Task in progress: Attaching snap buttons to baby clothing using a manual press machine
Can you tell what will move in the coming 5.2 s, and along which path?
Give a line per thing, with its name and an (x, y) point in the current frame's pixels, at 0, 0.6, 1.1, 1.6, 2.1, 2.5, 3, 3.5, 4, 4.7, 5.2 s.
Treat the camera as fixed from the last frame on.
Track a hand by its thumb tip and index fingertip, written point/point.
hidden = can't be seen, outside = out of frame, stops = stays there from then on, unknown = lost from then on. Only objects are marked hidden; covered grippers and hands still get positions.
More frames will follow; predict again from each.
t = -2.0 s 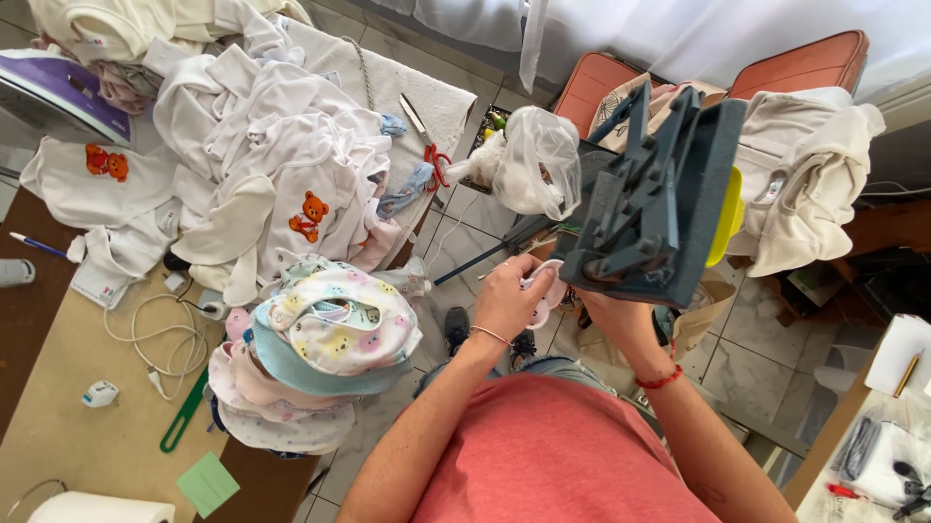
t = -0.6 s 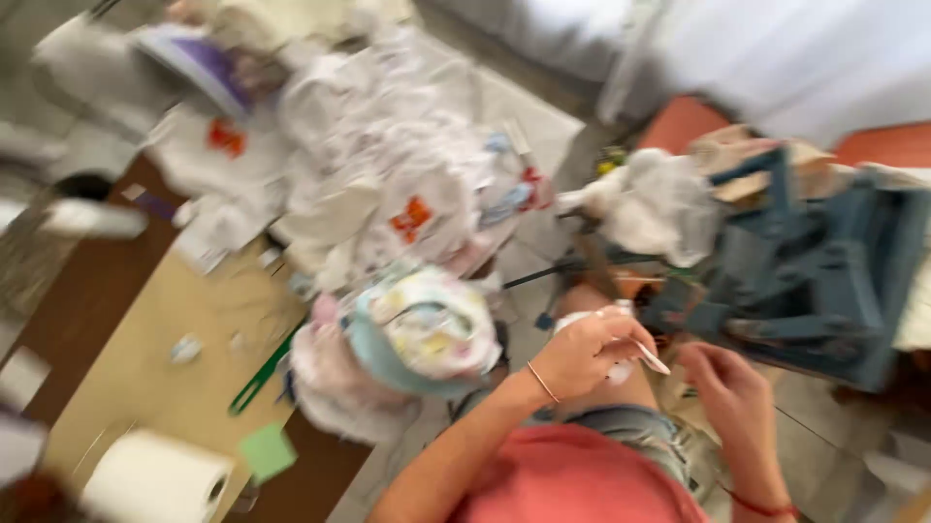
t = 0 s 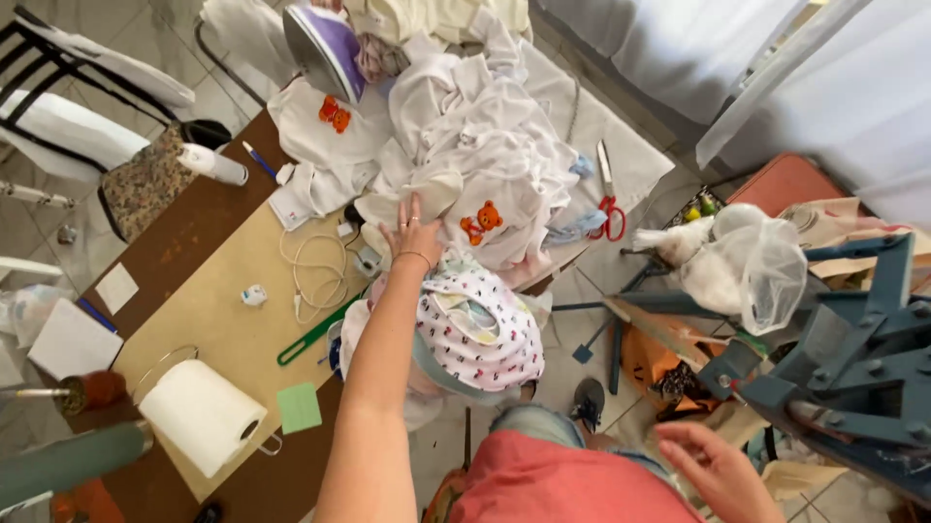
plain cream-white bandana bib: (419, 198) (642, 407) (694, 449) (647, 416) (657, 421) (662, 418) (439, 324) (465, 328) (451, 258) (495, 339) (469, 357)
left hand: (441, 248)/(444, 226) (583, 468)/(621, 450) (626, 414)/(617, 402) (666, 415)/(659, 413) (660, 408)/(672, 410) (668, 408)/(674, 409) (367, 314)/(366, 306) (491, 384)/(488, 377) (410, 267)/(402, 262) (470, 341)/(437, 330) (433, 336)/(426, 322)
right hand: (666, 446)/(653, 434) (697, 338)/(586, 348) (774, 439)/(661, 399) (839, 434)/(843, 420) (806, 375)/(809, 374) (735, 389)/(730, 374) (728, 415)/(717, 403) (726, 400)/(726, 398) (690, 444)/(673, 435) (533, 317)/(522, 320) (513, 301)/(522, 311)

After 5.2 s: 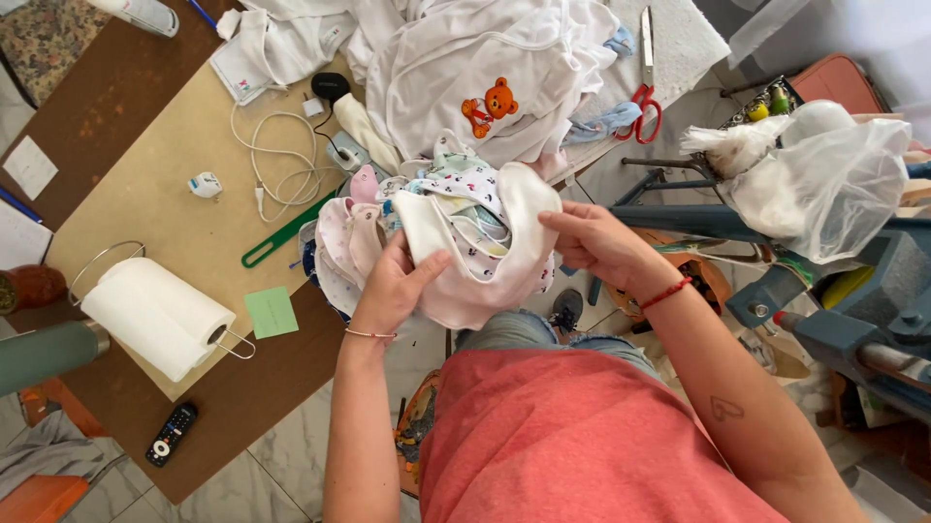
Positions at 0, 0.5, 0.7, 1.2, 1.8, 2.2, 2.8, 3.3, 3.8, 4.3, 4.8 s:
plain cream-white bandana bib: (477, 276) (484, 273) (479, 271) (472, 276) (467, 280) (466, 283) (457, 253) (463, 248) (470, 255) (500, 275) (599, 313)
left hand: (443, 254)/(433, 236) (390, 212)/(379, 190) (375, 206)/(338, 166) (377, 188)/(348, 203) (364, 187)/(345, 208) (381, 190)/(377, 192) (410, 187)/(403, 190) (397, 178)/(389, 197) (412, 176)/(413, 194) (425, 198)/(428, 196) (595, 288)/(586, 287)
right hand: (539, 215)/(549, 227) (564, 189)/(551, 182) (569, 188)/(556, 176) (571, 181)/(570, 182) (558, 163)/(559, 171) (516, 217)/(509, 216) (447, 189)/(456, 198) (523, 220)/(527, 237) (534, 240)/(541, 259) (573, 280)/(579, 306) (666, 350)/(663, 373)

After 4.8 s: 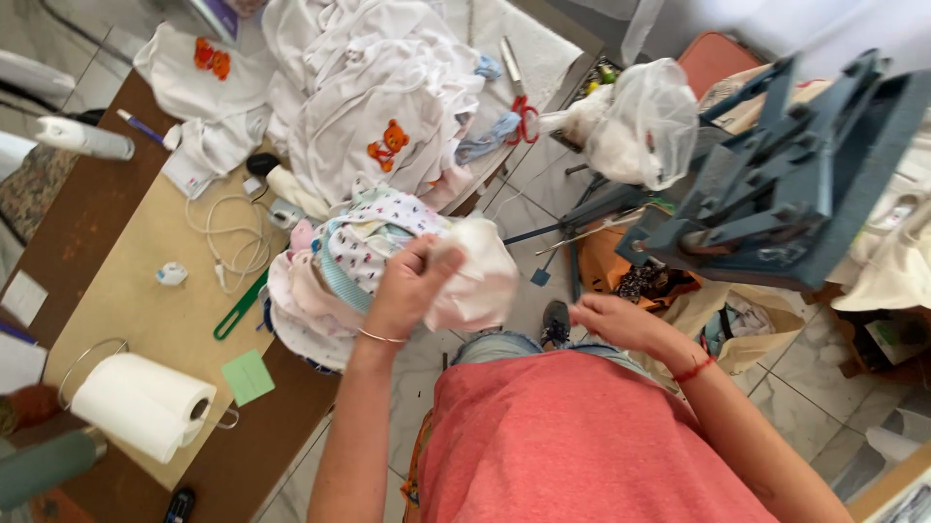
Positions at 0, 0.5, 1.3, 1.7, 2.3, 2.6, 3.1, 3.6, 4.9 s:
plain cream-white bandana bib: (471, 276) (590, 305) (600, 299) (602, 297) (605, 295) (600, 275) (612, 309) (597, 302) (608, 280)
left hand: (459, 255)/(456, 258) (583, 295)/(582, 301) (605, 300)/(597, 290) (608, 297)/(606, 288) (608, 295)/(605, 283) (610, 291)/(610, 288) (609, 291)/(612, 295) (594, 287)/(599, 288) (611, 262)/(613, 265)
right hand: (572, 307)/(578, 329) (671, 285)/(661, 281) (657, 243)/(655, 223) (662, 244)/(657, 223) (660, 241)/(650, 222) (658, 255)/(649, 249) (765, 239)/(769, 234) (764, 233)/(777, 242) (636, 242)/(642, 237)

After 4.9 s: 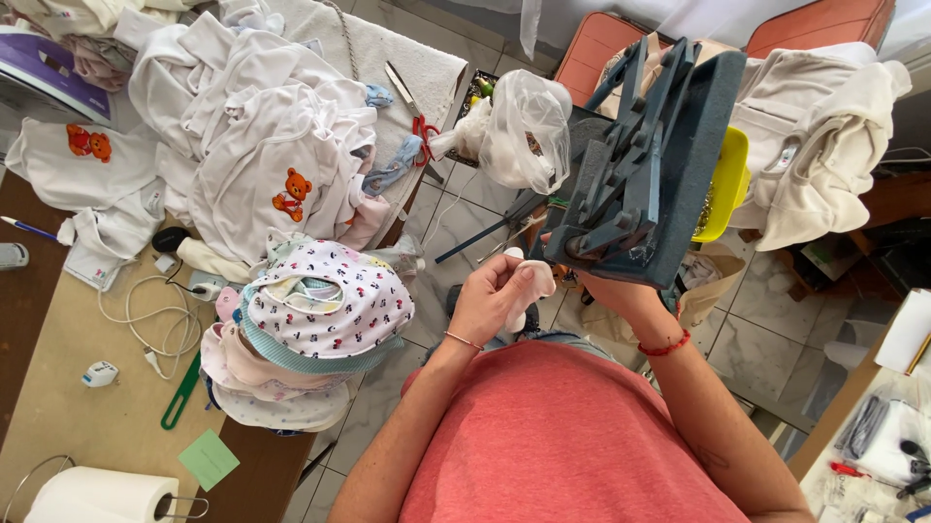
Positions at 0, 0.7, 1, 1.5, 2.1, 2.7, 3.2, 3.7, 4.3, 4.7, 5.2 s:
plain cream-white bandana bib: (529, 283) (540, 253) (535, 249) (529, 251) (512, 243) (552, 297) (567, 300) (553, 308) (557, 306) (558, 304) (550, 303)
left hand: (527, 266)/(531, 267) (540, 237)/(535, 242) (536, 240)/(531, 240) (529, 240)/(527, 242) (532, 244)/(529, 240) (563, 289)/(557, 290) (561, 290)/(569, 303) (546, 299)/(555, 309) (552, 293)/(561, 303) (550, 293)/(559, 304) (538, 286)/(546, 296)
right hand: (549, 240)/(555, 232) (595, 269)/(580, 252) (592, 270)/(583, 252) (582, 257)/(585, 241) (564, 254)/(565, 253) (620, 255)/(622, 254) (664, 142)/(673, 139) (583, 266)/(579, 262) (672, 203)/(671, 199) (667, 210)/(665, 202) (630, 234)/(635, 231)

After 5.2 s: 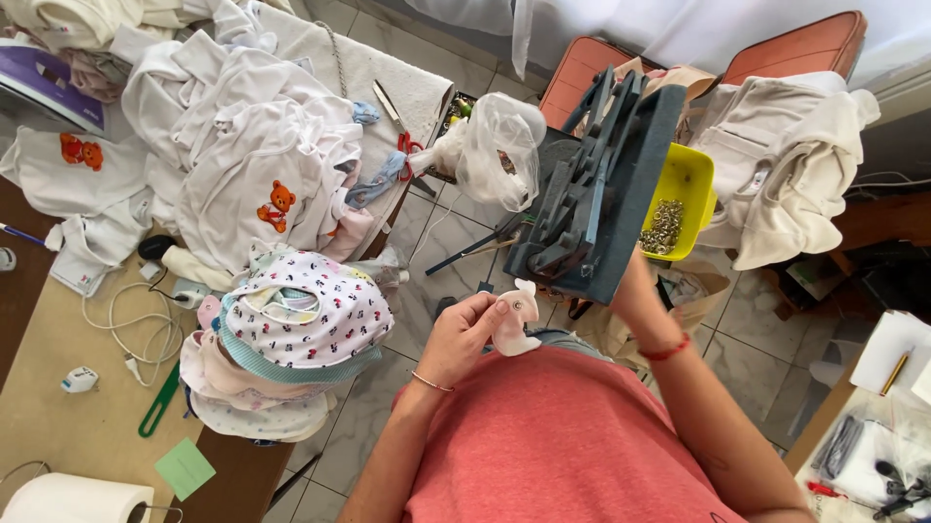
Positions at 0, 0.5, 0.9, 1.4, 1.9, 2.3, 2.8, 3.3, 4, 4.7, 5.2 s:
plain cream-white bandana bib: (515, 318) (506, 319) (489, 332) (449, 371) (454, 342) (464, 340) (507, 294) (510, 277) (507, 267) (449, 301) (408, 284)
left hand: (503, 302)/(512, 311) (493, 304)/(503, 313) (488, 344)/(493, 363) (422, 347)/(432, 357) (442, 342)/(451, 342) (457, 327)/(452, 302) (511, 283)/(509, 281) (506, 264)/(504, 264) (504, 256)/(505, 258) (441, 289)/(437, 283) (426, 308)/(423, 300)
right hand: (598, 252)/(603, 249) (569, 272)/(571, 271) (558, 295)/(559, 295) (506, 350)/(493, 342) (458, 338)/(458, 328) (487, 328)/(477, 324) (539, 271)/(542, 261) (571, 268)/(558, 249) (567, 252)/(556, 232) (472, 298)/(474, 300) (434, 304)/(420, 298)

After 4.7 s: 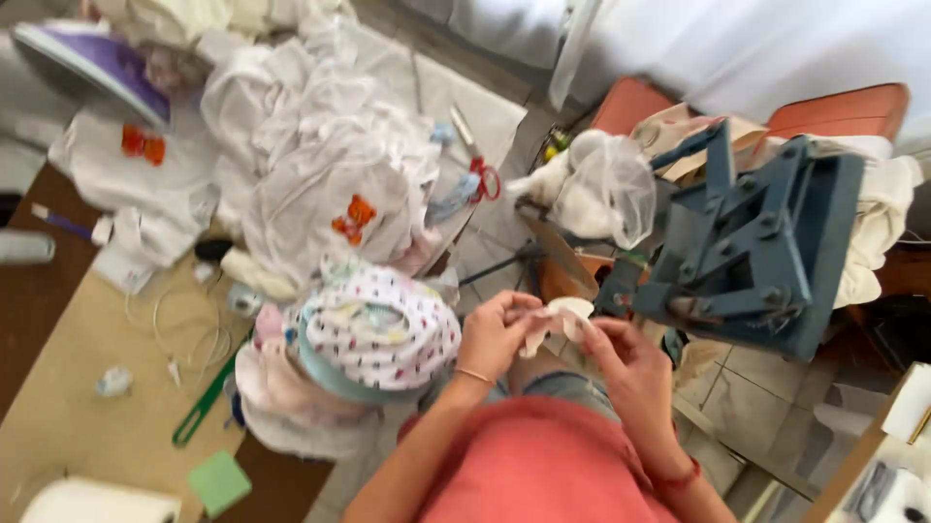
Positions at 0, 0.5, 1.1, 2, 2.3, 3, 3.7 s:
plain cream-white bandana bib: (556, 323) (530, 300) (544, 348) (549, 356) (557, 390) (576, 434) (556, 392)
left hand: (545, 310)/(538, 302) (554, 331)/(547, 322) (569, 374)/(551, 363) (578, 396)/(558, 406) (612, 442)/(569, 445) outside (581, 453)/(557, 429)
right hand: (590, 323)/(585, 325) (567, 329)/(556, 322) (574, 372)/(574, 366) (585, 391)/(601, 405) (614, 430)/(620, 441) (713, 515)/outside (604, 417)/(591, 433)

